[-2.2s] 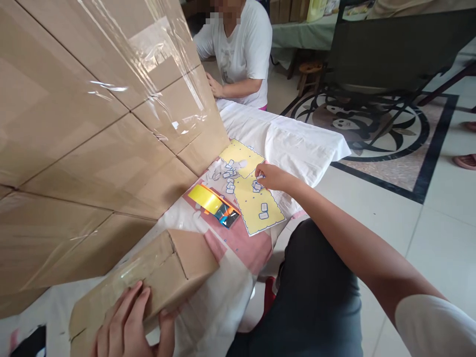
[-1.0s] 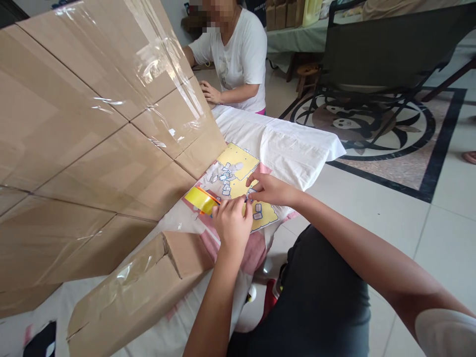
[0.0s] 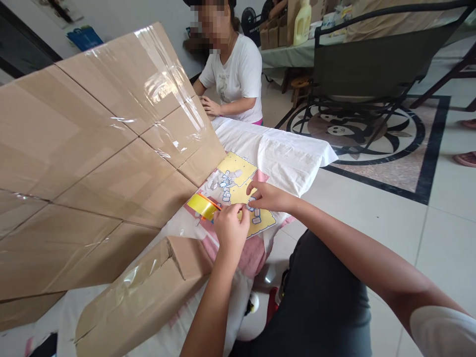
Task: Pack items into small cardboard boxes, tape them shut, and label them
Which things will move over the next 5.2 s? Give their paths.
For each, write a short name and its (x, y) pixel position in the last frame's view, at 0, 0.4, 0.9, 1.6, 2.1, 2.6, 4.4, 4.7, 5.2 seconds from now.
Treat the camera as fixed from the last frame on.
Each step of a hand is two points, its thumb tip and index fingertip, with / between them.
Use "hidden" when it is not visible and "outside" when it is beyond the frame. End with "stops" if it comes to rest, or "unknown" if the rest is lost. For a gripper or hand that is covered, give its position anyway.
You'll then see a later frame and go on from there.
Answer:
small taped cardboard box: (144, 295) (144, 295) (144, 295) (144, 295) (160, 282) (158, 284) (230, 123) stops
small cardboard box with torn flap: (26, 311) (26, 311) (26, 311) (26, 311) (26, 311) (26, 311) (26, 311) (26, 311) outside
purple tissue pack: hidden hidden hidden hidden hidden hidden hidden outside (7, 294)
small white label sticker: hidden hidden (249, 188) (216, 235) (198, 256) (197, 256) hidden (238, 130) (238, 130)
left hand: (244, 207)/(247, 209) (236, 206)/(239, 207) (227, 213)/(231, 211) (187, 285)/(173, 271) (122, 287)/(104, 281) (122, 287)/(109, 280) (167, 304)/(174, 298) (29, 352)/(40, 348) outside
right hand: (249, 207)/(249, 196) (256, 209)/(252, 199) (248, 195)/(247, 188) (218, 233)/(216, 239) (196, 256)/(199, 259) (202, 271)/(188, 256) unknown

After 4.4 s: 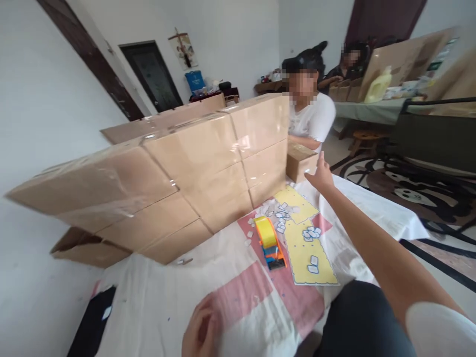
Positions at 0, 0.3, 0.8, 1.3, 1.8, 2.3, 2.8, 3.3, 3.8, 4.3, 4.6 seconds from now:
small cardboard box with torn flap: (86, 249) (86, 249) (85, 235) (97, 234) outside (141, 335) (159, 320) outside outside (150, 345) (143, 323)
purple tissue pack: hidden (109, 244) (110, 242) (123, 237) (58, 282) outside outside outside outside outside (146, 308)
left hand: (210, 317)/(214, 314) (116, 301)/(119, 302) (81, 250)/(79, 236) (108, 236)/(104, 237) (36, 324)/(37, 333) outside outside/(147, 349) outside outside outside outside

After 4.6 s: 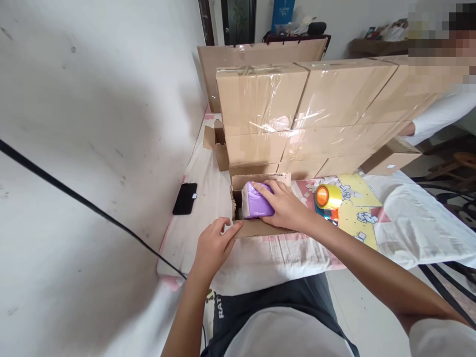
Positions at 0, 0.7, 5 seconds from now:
tape dispenser with yellow roll: (327, 202) (327, 202) (362, 265)
left hand: (231, 234)/(240, 225) (238, 230)/(234, 205) (325, 319)/(323, 336)
right hand: (262, 217)/(251, 184) (291, 201)/(289, 189) (423, 265)/(388, 254)

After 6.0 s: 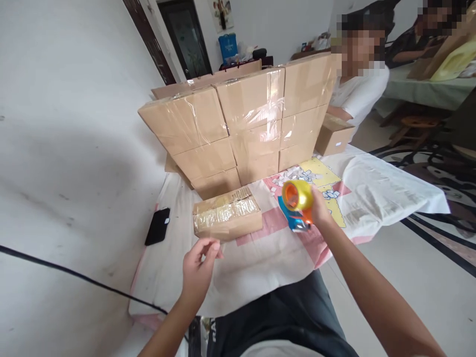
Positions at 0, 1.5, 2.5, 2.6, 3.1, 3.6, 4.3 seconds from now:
small cardboard box with torn flap: (228, 216) (225, 213) (223, 217) (222, 217) (223, 219) (224, 216) (233, 206)
tape dispenser with yellow roll: (297, 204) (279, 193) stops
small white label sticker: hidden hidden hidden hidden hidden (314, 165) (318, 189)
left hand: (217, 242)/(219, 247) (227, 233)/(221, 213) (230, 229)/(217, 215) (230, 230)/(215, 216) (231, 232)/(217, 218) (222, 231)/(219, 220) (310, 183)/(306, 190)
right hand: (309, 182)/(298, 194) (213, 197)/(216, 202) (346, 200)/(342, 201) (341, 197)/(337, 197) (311, 172)/(311, 171) (313, 163)/(312, 165) (326, 181)/(324, 192)

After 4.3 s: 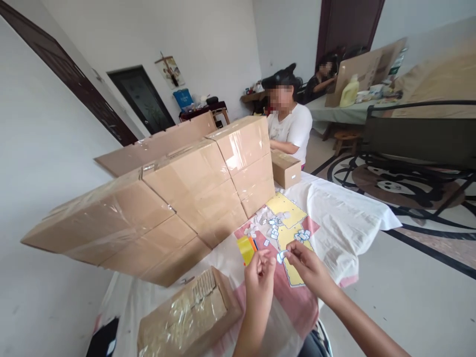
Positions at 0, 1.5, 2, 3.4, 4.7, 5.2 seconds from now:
small cardboard box with torn flap: (190, 317) (190, 317) (190, 317) (191, 320) (190, 318) (190, 327)
small white label sticker: (281, 257) (239, 290) (228, 318) (230, 301) (227, 299) (228, 307)
left hand: (271, 253)/(272, 256) (221, 352)/(222, 356) (224, 330)/(225, 323) (166, 317)/(147, 308) stops
right hand: (285, 248)/(289, 257) (239, 279)/(245, 289) (232, 315)/(229, 321) (228, 300)/(233, 301) (239, 332)/(229, 305) (237, 350)/(227, 299)

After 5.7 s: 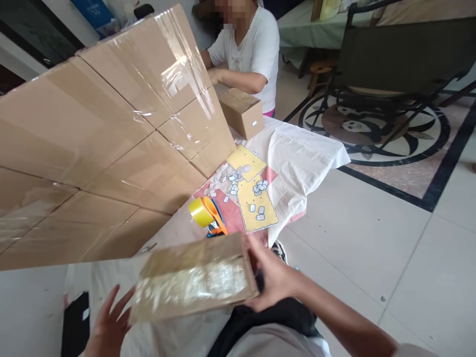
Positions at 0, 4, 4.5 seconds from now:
small cardboard box with torn flap: (195, 278) (259, 126) (259, 126)
left hand: (104, 309)/(117, 285) outside unknown
right hand: (247, 308)/(247, 232) (29, 251)/(35, 237) unknown

